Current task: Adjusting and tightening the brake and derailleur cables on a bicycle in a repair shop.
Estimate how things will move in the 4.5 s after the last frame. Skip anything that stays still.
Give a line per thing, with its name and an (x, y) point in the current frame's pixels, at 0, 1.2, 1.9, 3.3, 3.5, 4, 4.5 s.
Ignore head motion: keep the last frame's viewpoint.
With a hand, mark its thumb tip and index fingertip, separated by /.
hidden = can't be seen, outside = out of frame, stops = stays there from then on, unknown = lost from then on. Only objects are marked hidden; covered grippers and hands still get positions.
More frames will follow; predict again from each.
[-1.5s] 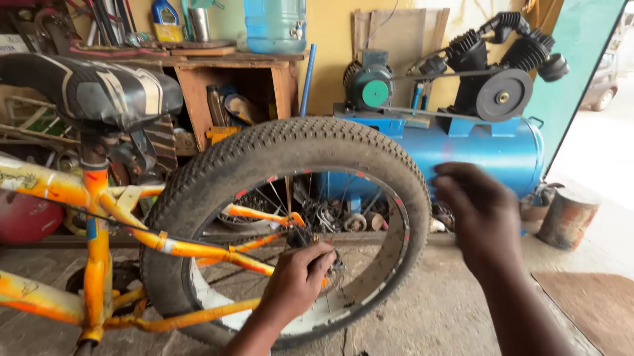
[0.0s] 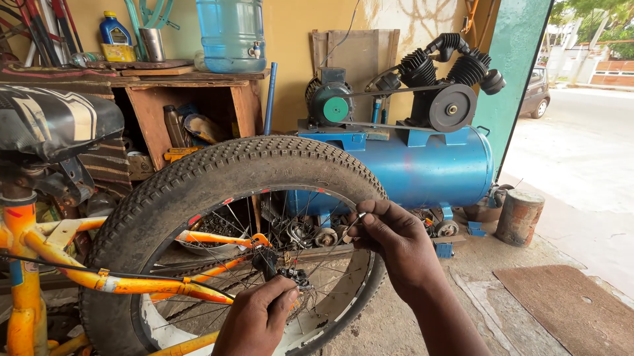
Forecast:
thin steel brake cable: (327, 253) (325, 253) (316, 263) (317, 256) (317, 253) (355, 264) (302, 275)
small metal cable ferrule: (362, 215) (353, 219) (329, 238) hidden hidden hidden hidden
left hand: (292, 291)/(293, 289) (297, 291)/(299, 283) (298, 293)/(302, 282) (288, 285)/(287, 282) (289, 279)/(290, 272) (292, 285)/(288, 278) (290, 276)/(290, 277)
right hand: (370, 215)/(361, 209) (357, 223)/(350, 216) (328, 251)/(326, 242) (352, 226)/(344, 220) (379, 206)/(388, 189) (300, 280)/(298, 272) (299, 280)/(300, 273)

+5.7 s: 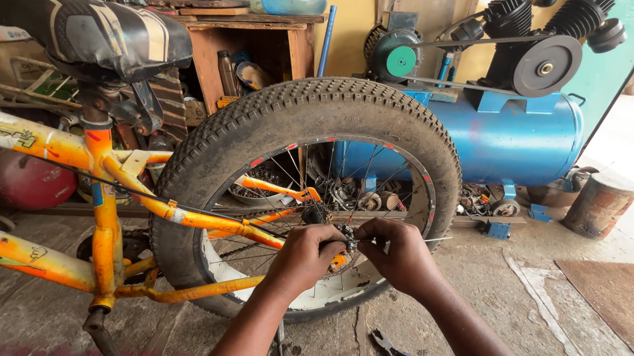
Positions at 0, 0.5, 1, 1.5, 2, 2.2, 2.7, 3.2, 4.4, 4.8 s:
thin steel brake cable: (381, 240) (380, 242) (378, 245) (367, 251) (349, 252) (350, 253) (358, 244) (365, 244) (366, 254) (401, 291)
left hand: (344, 246)/(343, 243) (344, 246)/(345, 242) (345, 246)/(344, 242) (347, 250)/(342, 249) (348, 254)/(345, 253) (347, 256)/(347, 257) (348, 247)/(347, 245) (346, 244)/(342, 249) (348, 247)/(346, 247) (395, 287)/(391, 265)
right hand: (361, 246)/(360, 237) (359, 247)/(358, 238) (359, 246)/(359, 238) (366, 251)/(362, 244) (356, 252)/(356, 250) (356, 245)/(354, 255) (363, 247)/(360, 240) (354, 248)/(357, 239) (374, 235)/(368, 245) (400, 198)/(365, 220)

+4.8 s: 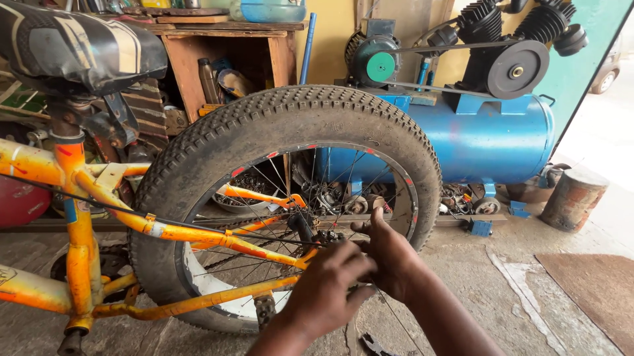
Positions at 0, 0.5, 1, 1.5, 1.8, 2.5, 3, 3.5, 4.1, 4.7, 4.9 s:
thin steel brake cable: (381, 295) (401, 270) (381, 241) (395, 229) (389, 229) (373, 236) (361, 246) (353, 243) (355, 245) (353, 247) (350, 250)
left hand: (375, 291)/(371, 270) (364, 254)/(362, 242) (372, 251)/(362, 251) (364, 234)/(356, 237) (365, 233)/(355, 237) (363, 237)/(356, 237) (329, 246)/(330, 242) (327, 243)/(328, 239) (329, 245)/(328, 244) stops
right hand: (378, 203)/(346, 225) (388, 198)/(343, 216) (450, 183)/(443, 189) (402, 280)/(402, 251) (391, 288)/(390, 265) (371, 245)/(369, 235) (355, 249)/(356, 240) (346, 249)/(347, 241) (345, 248)/(344, 240) (343, 253)/(342, 243) (342, 254)/(344, 242)

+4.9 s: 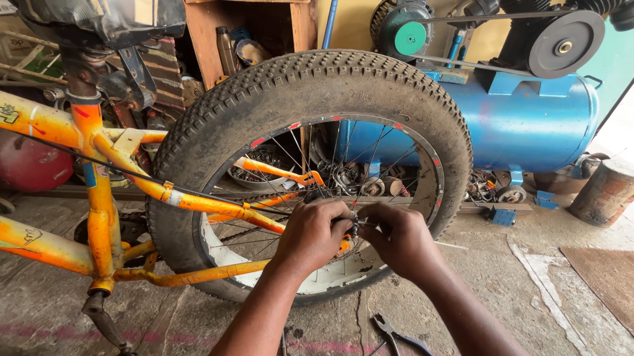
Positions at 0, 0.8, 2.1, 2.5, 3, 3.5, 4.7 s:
thin steel brake cable: (371, 224) (368, 223) (293, 177) (299, 185) (328, 204) (365, 218) (360, 203)
left hand: (349, 222)/(345, 221) (351, 223)/(344, 221) (263, 207)/(272, 198) (270, 209)/(281, 201) (303, 217)/(312, 205) (334, 206)/(333, 207) (352, 227)/(347, 217)
right hand: (362, 228)/(364, 217) (362, 228)/(367, 220) (328, 187)/(323, 181) (333, 195)/(328, 190) (363, 212)/(355, 206) (399, 225)/(398, 226) (387, 201)/(386, 206)

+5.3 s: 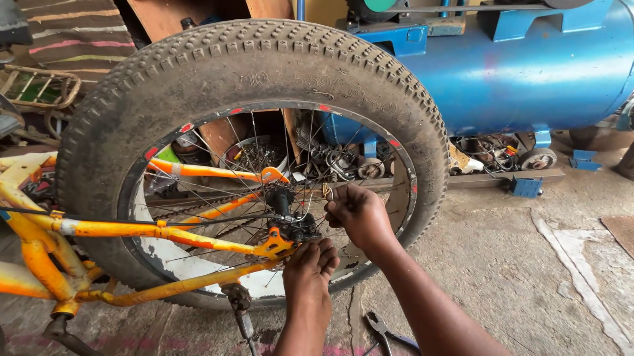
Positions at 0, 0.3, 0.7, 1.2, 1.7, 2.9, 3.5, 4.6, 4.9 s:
thin steel brake cable: (323, 203) (322, 204) (322, 203) (322, 203) (314, 214) (308, 218) (310, 223) (327, 223) (331, 223)
left hand: (314, 245)/(321, 240) (315, 243)/(321, 240) (316, 243)/(321, 241) (316, 244)/(320, 242) (317, 250)/(313, 257) (325, 281)/(318, 275) (317, 280)/(312, 286) (303, 229)/(324, 235) (304, 229)/(327, 235)
right hand: (329, 203)/(330, 202) (329, 205)/(328, 203) (323, 209)/(324, 206) (323, 212)/(326, 210) (324, 228)/(325, 223) (329, 225)/(324, 220) (334, 228)/(328, 222) (339, 249)/(328, 247) (338, 251)/(332, 247)

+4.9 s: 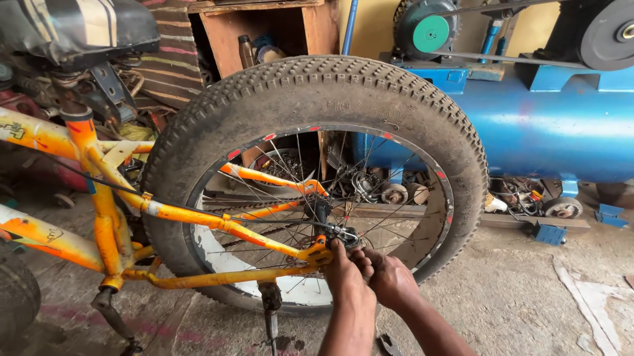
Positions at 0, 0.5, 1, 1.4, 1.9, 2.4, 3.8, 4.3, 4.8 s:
thin steel brake cable: (361, 238) (363, 238) (367, 239) (369, 237) (379, 251) (375, 242) (383, 245) (407, 262) (394, 266)
blue-handled pliers: (388, 346) (388, 346) (388, 346) (388, 346) (388, 346) outside (403, 281) (396, 293) (396, 321)
left hand: (334, 241)/(355, 249) (333, 241)/(354, 249) (344, 242)/(364, 248) (349, 238)/(368, 245) (351, 238)/(369, 242) (352, 242)/(373, 248) (352, 242)/(372, 250) (356, 244)/(371, 249) (354, 245)/(366, 247)
right hand: (366, 266)/(359, 262) (361, 268)/(356, 258) (377, 259)/(369, 255) (379, 256)/(378, 258) (421, 328)/(429, 332) outside (402, 314)/(391, 312) (391, 340)/(390, 333) outside/(404, 343)

